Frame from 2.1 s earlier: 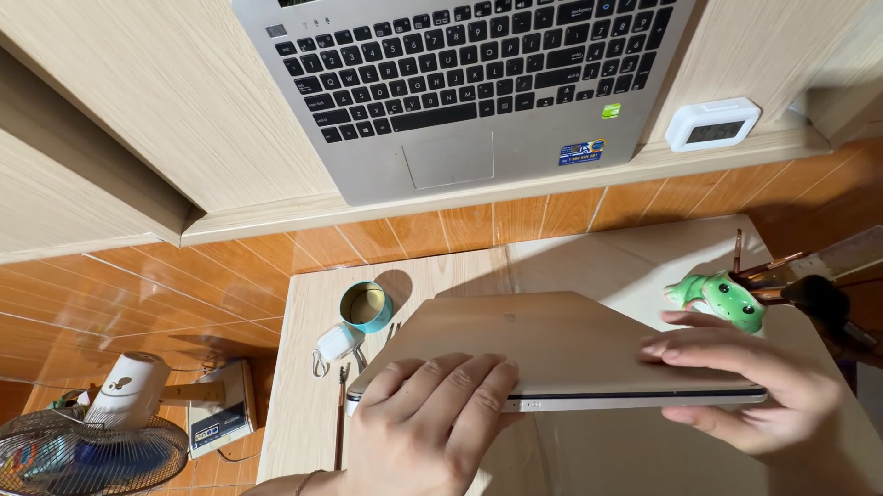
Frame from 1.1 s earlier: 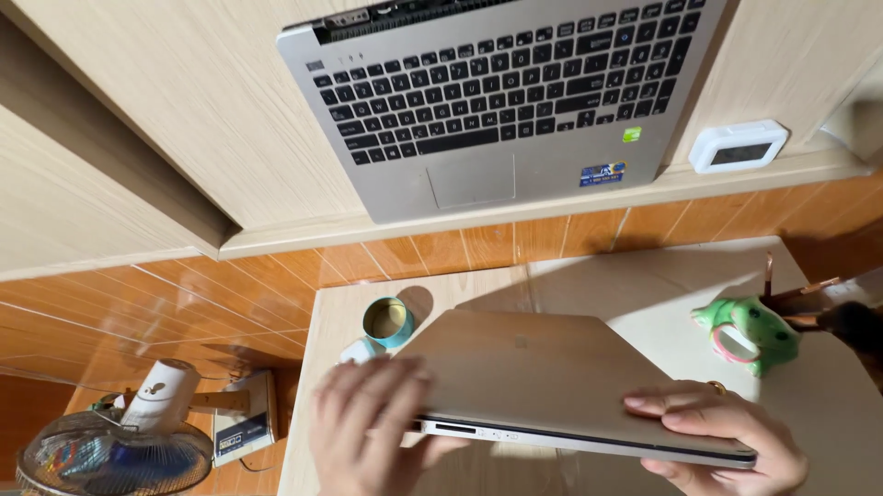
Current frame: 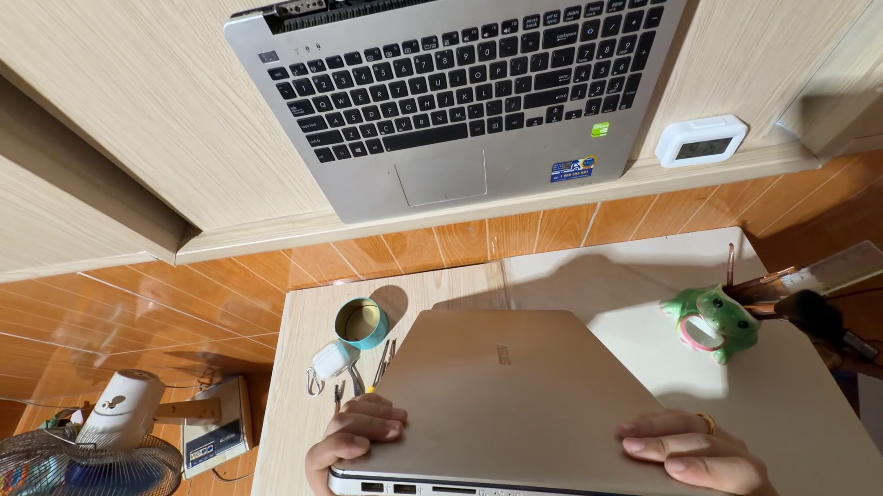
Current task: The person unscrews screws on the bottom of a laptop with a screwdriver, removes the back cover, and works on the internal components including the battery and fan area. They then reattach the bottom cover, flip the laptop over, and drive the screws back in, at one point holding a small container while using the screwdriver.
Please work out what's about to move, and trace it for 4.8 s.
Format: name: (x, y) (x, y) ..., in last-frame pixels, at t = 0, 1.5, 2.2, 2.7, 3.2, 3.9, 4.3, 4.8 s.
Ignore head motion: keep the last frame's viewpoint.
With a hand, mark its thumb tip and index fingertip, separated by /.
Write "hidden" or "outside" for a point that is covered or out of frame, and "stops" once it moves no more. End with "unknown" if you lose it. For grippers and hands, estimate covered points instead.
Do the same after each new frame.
rose-gold ASUS laptop: (513, 404) (517, 406) (503, 393) (492, 403) (491, 406) (487, 377) (501, 383) (529, 387)
left hand: (374, 456)/(361, 443) (409, 490)/(369, 449) (394, 491)/(349, 438) (427, 455)/(429, 430) (407, 495)/(421, 468) (394, 492)/(382, 458) (385, 492)/(391, 474) (416, 466)/(415, 445)
right hand: (707, 495)/(680, 466) outside/(661, 451) (586, 366)/(566, 347) (564, 379)/(563, 368) (540, 401)/(547, 388) (585, 265)/(592, 225) (602, 296)/(582, 282) (658, 330)/(644, 296)

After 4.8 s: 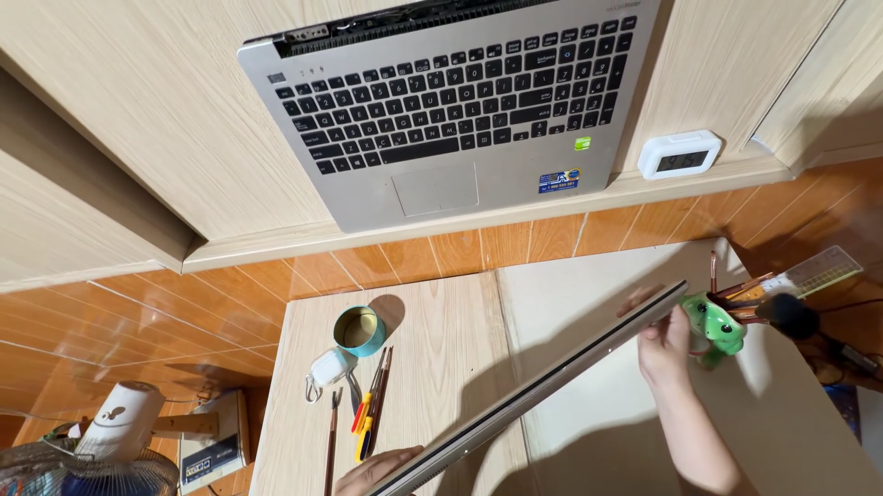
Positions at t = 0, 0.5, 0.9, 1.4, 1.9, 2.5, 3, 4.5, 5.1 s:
rose-gold ASUS laptop: (524, 395) (526, 388) (534, 405) (545, 409) (565, 401) (550, 391) (547, 390) (557, 391) (548, 425)
left hand: (411, 474)/(411, 453) (396, 449)/(355, 407) (370, 447)/(340, 399) (354, 389)/(340, 368) (428, 398)/(403, 355) (478, 394)/(486, 355) (476, 395)/(478, 373) (483, 385)/(449, 348) (378, 351)/(405, 344)
right hand: (651, 338)/(638, 305) (668, 356)/(666, 323) (674, 394)/(670, 353) (691, 433)/(677, 390) (691, 434)/(697, 387) (634, 420)/(636, 375) (631, 420)/(630, 381) (701, 439)/(677, 409) (715, 494)/(662, 447)

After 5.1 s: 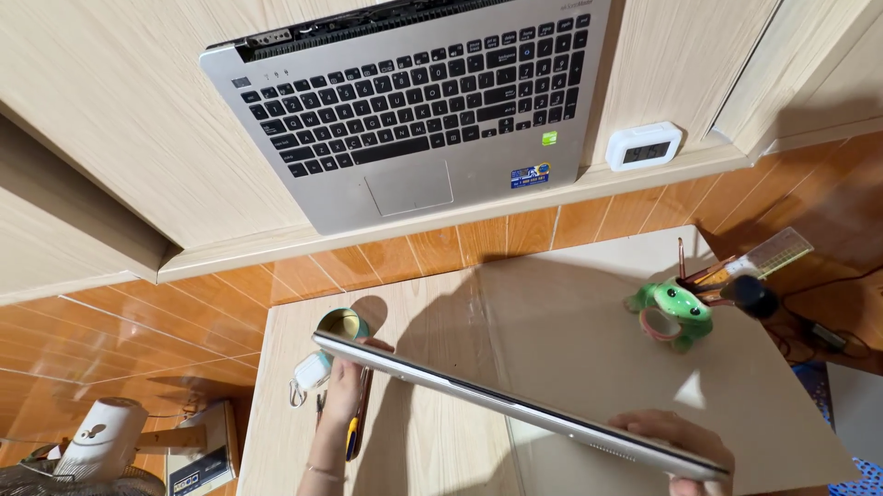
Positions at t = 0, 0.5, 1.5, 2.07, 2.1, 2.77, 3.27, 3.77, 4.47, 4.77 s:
rose-gold ASUS laptop: (517, 411) (552, 413) (503, 396) (495, 385) (495, 383) (487, 374) stops
round teal tin: (342, 325) (342, 325) (342, 325) (342, 325) (342, 325) (342, 325) (342, 325) (342, 325) (343, 326) (386, 331)
green frog pen holder: (672, 313) (672, 313) (672, 313) (672, 313) (672, 313) (672, 313) (655, 297) (645, 291) (627, 276) (627, 276)
left hand: (354, 352)/(383, 345) (404, 348)/(416, 362) (394, 403)/(378, 393) (393, 391)/(376, 381) (393, 390)/(376, 381) (351, 380)/(345, 376) (365, 386)/(350, 371) (364, 388)/(349, 373) (348, 349)/(346, 339) (368, 359)/(375, 342)
right hand: (681, 467)/(633, 427) (708, 393)/(687, 387) (565, 330)/(594, 313) (560, 325)/(596, 306) (560, 325)/(596, 306) (653, 365)/(678, 358) (637, 309)/(663, 288) (633, 295)/(652, 280) (645, 327)/(687, 305) (636, 355)/(671, 336)

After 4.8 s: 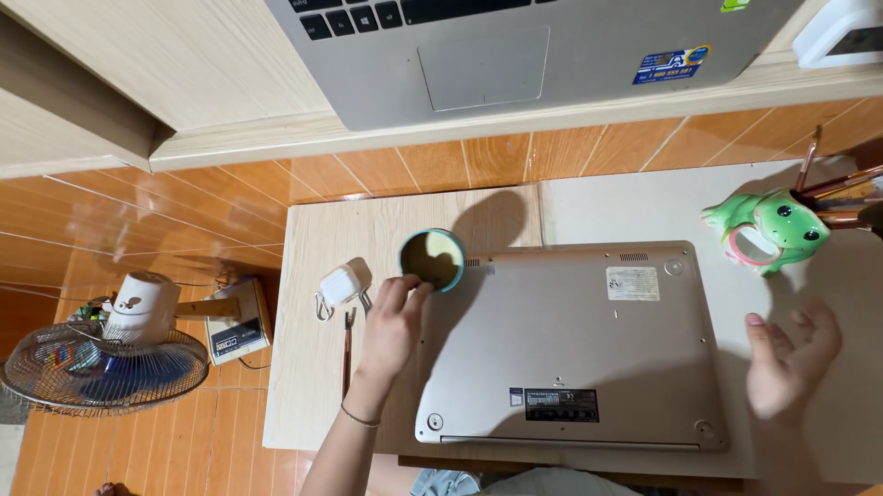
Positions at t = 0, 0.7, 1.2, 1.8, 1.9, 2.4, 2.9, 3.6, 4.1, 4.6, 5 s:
rose-gold ASUS laptop: (568, 344) (568, 344) (568, 344) (568, 344) (568, 344) (560, 347) (557, 364) (563, 358) stops
round teal tin: (432, 260) (564, 340) (562, 313) (534, 310) (529, 303) (490, 228) (517, 228) stops
yellow and red screwdriver: (385, 327) (385, 327) (385, 327) (385, 327) (385, 327) hidden hidden hidden (384, 300) (388, 297) (373, 291)
left hand: (411, 297)/(421, 279) (514, 357)/(532, 346) (509, 332)/(502, 301) (506, 323)/(499, 283) (500, 317)/(495, 279) (473, 215)/(471, 204) (520, 207)/(519, 180) (396, 302)/(392, 296) (397, 339)/(390, 318) (387, 313)/(375, 299) (374, 306)/(374, 305)
right hand: (749, 326)/(808, 311) (565, 377)/(581, 307) (546, 349)/(591, 273) (535, 348)/(584, 273) (548, 332)/(585, 246) (537, 289)/(555, 250) (531, 276)/(549, 215) (551, 305)/(577, 243) (636, 355)/(650, 316) (632, 358)/(641, 324) (634, 358)/(643, 328)

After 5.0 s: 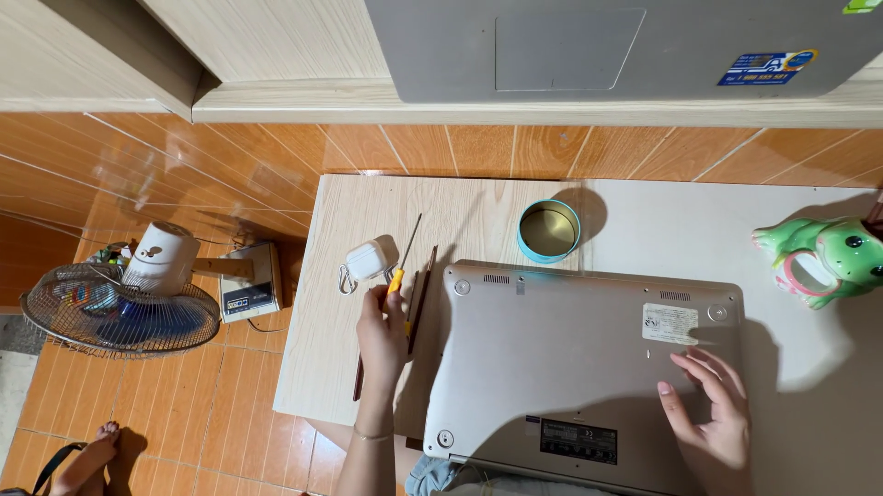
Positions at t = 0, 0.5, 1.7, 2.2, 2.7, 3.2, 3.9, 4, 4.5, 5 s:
round teal tin: (548, 231) (548, 231) (635, 363) (640, 384) (637, 384) (606, 332) (602, 220) stops
yellow and red screwdriver: (397, 278) (451, 313) (481, 425) (558, 454) (568, 450) (477, 383) (392, 338) (391, 333) (402, 312) (442, 302)
small dark screw: hidden hidden hidden hidden hidden (591, 370) (480, 314) (474, 310) (472, 286) (519, 290)
left hand: (397, 294)/(396, 293) (426, 324)/(451, 311) (486, 428)/(478, 399) (580, 472)/(563, 440) (589, 457)/(576, 431) (483, 386)/(479, 372) (374, 336)/(388, 332) (373, 332)/(386, 326) (391, 310)/(402, 307) (430, 300)/(440, 298)
right hand: (663, 384)/(678, 355) (586, 288)/(611, 226) (600, 391)/(675, 330) (601, 417)/(690, 369) (596, 415)/(682, 371) (580, 363)/(639, 300) (561, 290)/(609, 236) (545, 324)/(565, 272) (539, 355)/(541, 300) (668, 381)/(690, 335)

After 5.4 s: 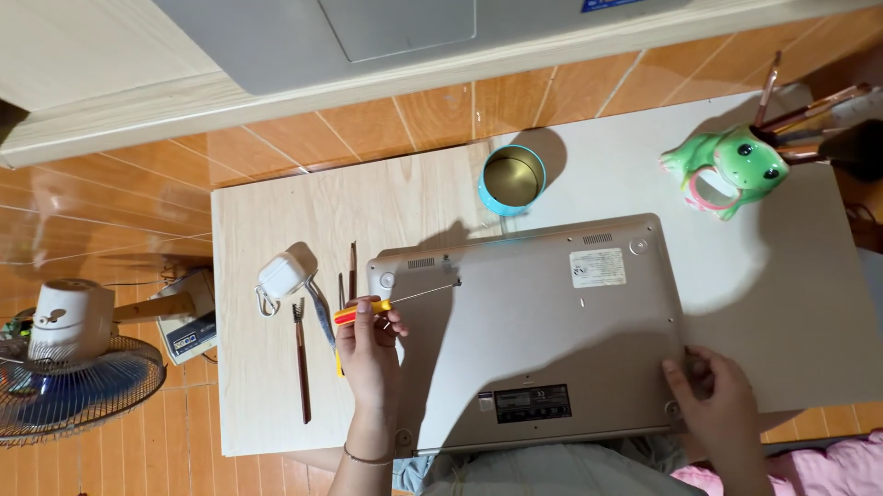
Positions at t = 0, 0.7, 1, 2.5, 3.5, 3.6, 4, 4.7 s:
rose-gold ASUS laptop: (527, 338) (527, 338) (527, 338) (527, 338) (515, 321) (501, 297) (498, 304) (534, 308)
yellow and red screwdriver: (375, 307) (345, 334) (329, 345) (371, 462) (300, 385) (277, 344) (297, 151) (525, 119)
small dark screw: (458, 282) (481, 322) (484, 324) hidden hidden hidden hidden hidden
left hand: (360, 305)/(376, 302) (327, 335)/(346, 331) (309, 348)/(328, 343) (375, 455)/(373, 444) (318, 368)/(333, 361) (293, 328)/(314, 323) (331, 137)/(334, 180) (537, 126)/(508, 139)
right hand: (670, 363)/(690, 349) (521, 297)/(517, 276) (493, 333)/(484, 323) (429, 241)/(441, 179) (582, 237)/(596, 244) (601, 233)/(607, 241) (615, 316)/(603, 329) (592, 376)/(569, 382)

